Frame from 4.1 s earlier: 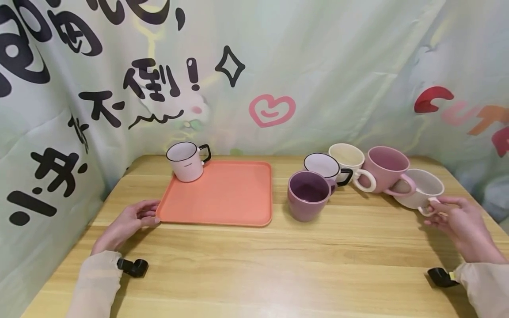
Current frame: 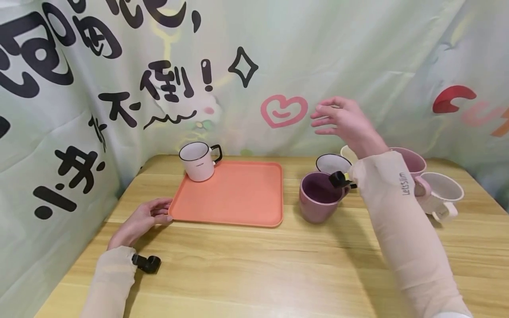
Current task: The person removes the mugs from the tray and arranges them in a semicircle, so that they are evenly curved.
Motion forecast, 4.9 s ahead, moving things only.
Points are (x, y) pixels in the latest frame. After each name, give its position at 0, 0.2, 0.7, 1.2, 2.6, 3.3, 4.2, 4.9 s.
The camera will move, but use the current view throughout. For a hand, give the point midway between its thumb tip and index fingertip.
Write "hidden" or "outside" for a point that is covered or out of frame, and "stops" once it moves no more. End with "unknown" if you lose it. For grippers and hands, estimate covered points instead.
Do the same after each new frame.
white mug with black rim and handle: (197, 163) (197, 163) (197, 163) (197, 163) (197, 163) (200, 165) (209, 165) (223, 159)
right hand: (321, 107) (305, 108) (273, 118) (255, 133) (223, 144) (218, 156) (229, 159) (244, 155)

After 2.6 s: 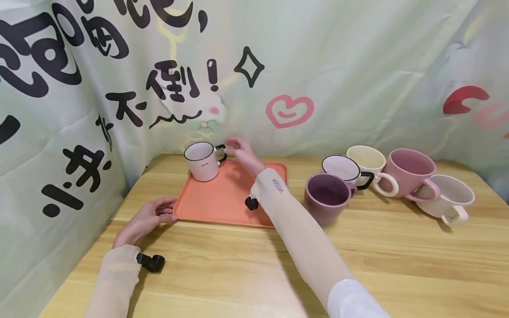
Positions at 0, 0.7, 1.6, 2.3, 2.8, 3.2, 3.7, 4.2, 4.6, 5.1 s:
white mug with black rim and handle: (202, 162) (205, 165) (214, 165) (228, 159) (242, 152) (252, 149) (269, 148) (285, 146) (302, 145) (322, 148)
right hand: (228, 144) (223, 156) (234, 159) (249, 155) (264, 149) (276, 148) (294, 147) (311, 146) (330, 146) (351, 149)

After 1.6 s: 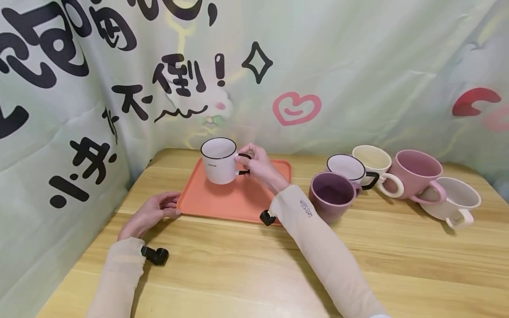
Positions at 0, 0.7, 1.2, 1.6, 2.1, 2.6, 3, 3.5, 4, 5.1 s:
white mug with black rim and handle: (220, 161) (233, 155) (248, 149) (258, 147) (275, 146) (293, 144) (310, 143) (330, 147) (347, 151) hidden
right hand: (239, 156) (255, 152) (271, 146) (283, 145) (301, 145) (319, 144) (338, 145) (359, 149) (379, 155) unknown

